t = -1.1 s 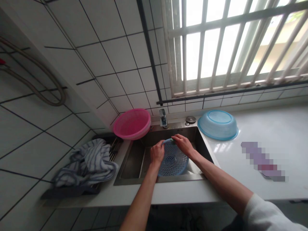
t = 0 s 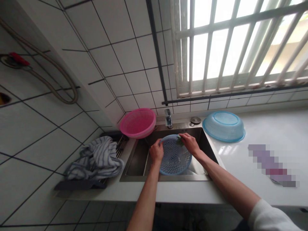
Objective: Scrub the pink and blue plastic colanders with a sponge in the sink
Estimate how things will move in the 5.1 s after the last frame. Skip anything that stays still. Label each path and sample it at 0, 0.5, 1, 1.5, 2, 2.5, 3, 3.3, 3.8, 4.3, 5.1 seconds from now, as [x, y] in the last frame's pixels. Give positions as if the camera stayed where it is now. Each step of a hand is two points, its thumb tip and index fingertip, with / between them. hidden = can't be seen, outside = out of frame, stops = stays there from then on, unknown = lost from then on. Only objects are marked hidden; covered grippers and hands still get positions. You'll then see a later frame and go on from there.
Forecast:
green sponge: [180, 141] [181, 138] [180, 138] [177, 139] [174, 143] [173, 144] [179, 140] [174, 143] [177, 140] [177, 139] [174, 143]

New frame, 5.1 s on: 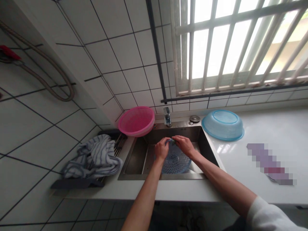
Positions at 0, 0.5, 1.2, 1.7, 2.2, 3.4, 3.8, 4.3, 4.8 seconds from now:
blue perforated plastic colander: [176, 157] [177, 159] [174, 151] [175, 153] [176, 154] stops
green sponge: [173, 142] [173, 143] [182, 136] [179, 136] [177, 138] [178, 139] stops
left hand: [167, 141]/[170, 138] [168, 142]/[171, 139] [161, 139]/[162, 137] [162, 140]/[163, 137] [163, 140]/[164, 138] [168, 140]/[170, 137] [167, 141]/[169, 138] stops
right hand: [178, 140]/[172, 137] [178, 141]/[172, 138] [183, 136]/[178, 132] [182, 137]/[176, 133] stops

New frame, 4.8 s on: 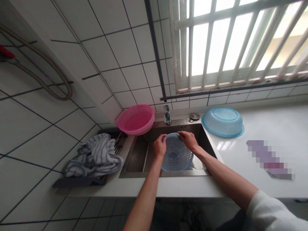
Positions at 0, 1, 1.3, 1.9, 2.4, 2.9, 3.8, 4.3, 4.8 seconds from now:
green sponge: [180, 137] [184, 133] [180, 135] [178, 136] [173, 138] stops
right hand: [181, 137]/[176, 133] [186, 133]/[182, 129] [184, 135]/[178, 131] [181, 136]/[175, 133] [178, 137]/[173, 134] stops

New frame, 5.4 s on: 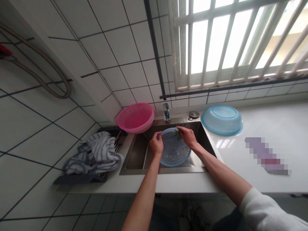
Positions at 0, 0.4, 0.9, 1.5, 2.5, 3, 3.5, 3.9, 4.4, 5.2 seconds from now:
left hand: [161, 135]/[162, 133] [162, 136]/[163, 133] [160, 136]/[161, 131] [169, 136]/[170, 133] [163, 134]/[164, 132] [165, 136]/[166, 133] [163, 135]/[164, 131] [164, 135]/[165, 132] [164, 135]/[165, 132] [167, 137]/[169, 134]

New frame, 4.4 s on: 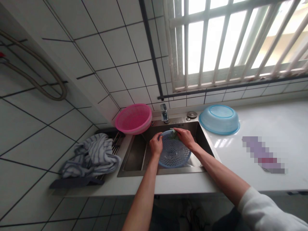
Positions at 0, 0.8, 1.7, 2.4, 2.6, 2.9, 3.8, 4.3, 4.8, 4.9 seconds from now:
left hand: [162, 136]/[163, 133] [165, 137]/[167, 135] [160, 136]/[161, 133] [165, 137]/[167, 134] [156, 135]/[157, 132] [164, 136]/[166, 134] [164, 136]/[165, 133] [164, 136]/[166, 134] [165, 136]/[167, 134] [162, 136]/[163, 134]

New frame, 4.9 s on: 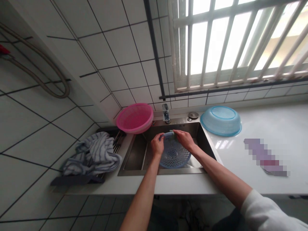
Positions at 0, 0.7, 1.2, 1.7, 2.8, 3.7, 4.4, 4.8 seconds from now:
green sponge: [173, 134] [173, 138] [178, 132] [178, 131] [183, 132] [170, 141] [185, 131] [185, 130]
left hand: [163, 136]/[164, 134] [165, 138]/[167, 134] [161, 136]/[163, 133] [159, 136]/[160, 133] [160, 135]/[161, 132] [161, 137]/[164, 140] [167, 147]/[170, 143] [166, 146]/[170, 140]
right hand: [179, 135]/[173, 131] [178, 136]/[172, 132] [180, 134]/[174, 130] [182, 133]/[177, 128] [184, 133]/[180, 128] [173, 138]/[169, 137] [188, 123]/[182, 127] [182, 132]/[183, 134]

